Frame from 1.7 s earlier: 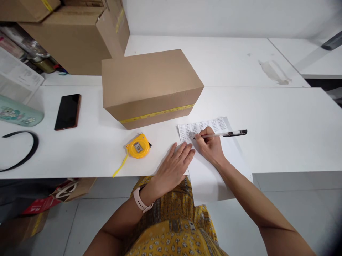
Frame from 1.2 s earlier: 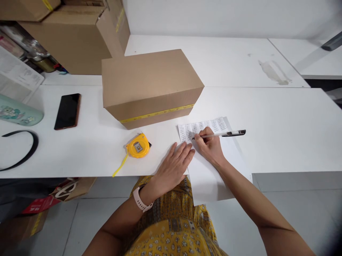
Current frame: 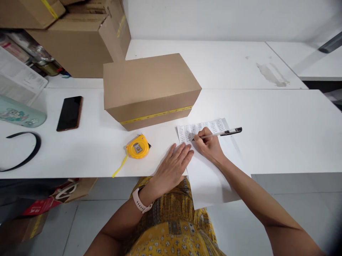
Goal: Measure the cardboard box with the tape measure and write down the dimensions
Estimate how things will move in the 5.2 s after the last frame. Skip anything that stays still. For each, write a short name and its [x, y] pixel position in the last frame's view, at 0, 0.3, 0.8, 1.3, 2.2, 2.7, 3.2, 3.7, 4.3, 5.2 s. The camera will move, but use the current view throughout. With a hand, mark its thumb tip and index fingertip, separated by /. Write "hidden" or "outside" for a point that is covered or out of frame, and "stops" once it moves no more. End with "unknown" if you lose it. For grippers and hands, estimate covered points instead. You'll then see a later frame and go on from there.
yellow tape measure: [138, 148] [138, 148] [138, 148] [138, 148] [138, 148] [138, 148] [138, 148] [137, 144] [175, 194] [49, 93]
black and clear pen: [217, 134] [218, 135] [218, 134] [218, 134] [219, 134] [219, 133] [267, 140] [253, 139] [291, 158] [291, 158]
right hand: [193, 136]/[200, 140] [194, 136]/[201, 140] [194, 136]/[200, 140] [196, 135]/[201, 140] [196, 135]/[202, 139] [196, 135]/[202, 139] [259, 130]/[255, 126] [264, 139]/[259, 129] [202, 193]/[191, 184] [218, 55]/[224, 55]

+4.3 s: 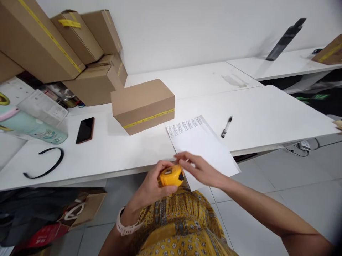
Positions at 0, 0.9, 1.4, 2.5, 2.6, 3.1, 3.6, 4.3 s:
yellow tape measure: [171, 176] [80, 113] [103, 105] [105, 102] [105, 102] [105, 102] [103, 94] [159, 112]
left hand: [174, 184]/[171, 166] [73, 109]/[79, 107] [96, 99]/[101, 98] [100, 95]/[107, 97] [100, 95]/[107, 97] [99, 94]/[106, 97] [98, 91]/[105, 88] [147, 90]/[153, 103]
right hand: [184, 159]/[177, 157] [181, 76]/[184, 76] [161, 87]/[166, 89] [167, 90]/[172, 94] [167, 90]/[172, 93] [167, 90]/[171, 93] [167, 77]/[169, 81] [149, 76]/[148, 85]

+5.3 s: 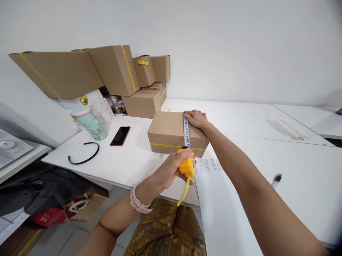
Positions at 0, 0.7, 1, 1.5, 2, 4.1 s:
yellow tape measure: [186, 163] [148, 153] [144, 144] [147, 127] [183, 166] [182, 218]
cardboard box with yellow tape stripe: [177, 133] [177, 133] [178, 132] [182, 119] [181, 118] [179, 131]
left hand: [194, 151]/[196, 159] [159, 157]/[152, 146] [149, 141]/[148, 137] [155, 125]/[154, 122] [191, 163]/[187, 158] [187, 243]/[188, 203]
right hand: [186, 113]/[183, 113] [223, 111]/[212, 112] [206, 124]/[203, 121] [201, 97]/[199, 107] [202, 102]/[195, 98] [212, 138]/[202, 130]

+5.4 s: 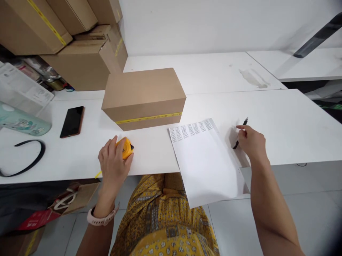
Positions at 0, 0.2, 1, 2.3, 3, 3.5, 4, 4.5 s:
black and clear pen: [240, 134] [249, 131] [227, 140] [242, 128] [212, 139] [197, 141] [212, 134] [210, 138]
white paper sheet with handwritten numbers: [205, 163] [205, 163] [201, 155] [201, 164] [196, 159] stops
left hand: [133, 152]/[128, 139] [170, 166]/[169, 147] [185, 177]/[187, 154] [172, 173]/[185, 153] [173, 169]/[182, 152] stops
right hand: [241, 132]/[236, 128] [245, 130]/[243, 124] [215, 135]/[211, 143] [217, 126]/[221, 128] [190, 137]/[193, 138] [176, 138]/[179, 139] [190, 134]/[195, 139] [189, 134]/[192, 137]

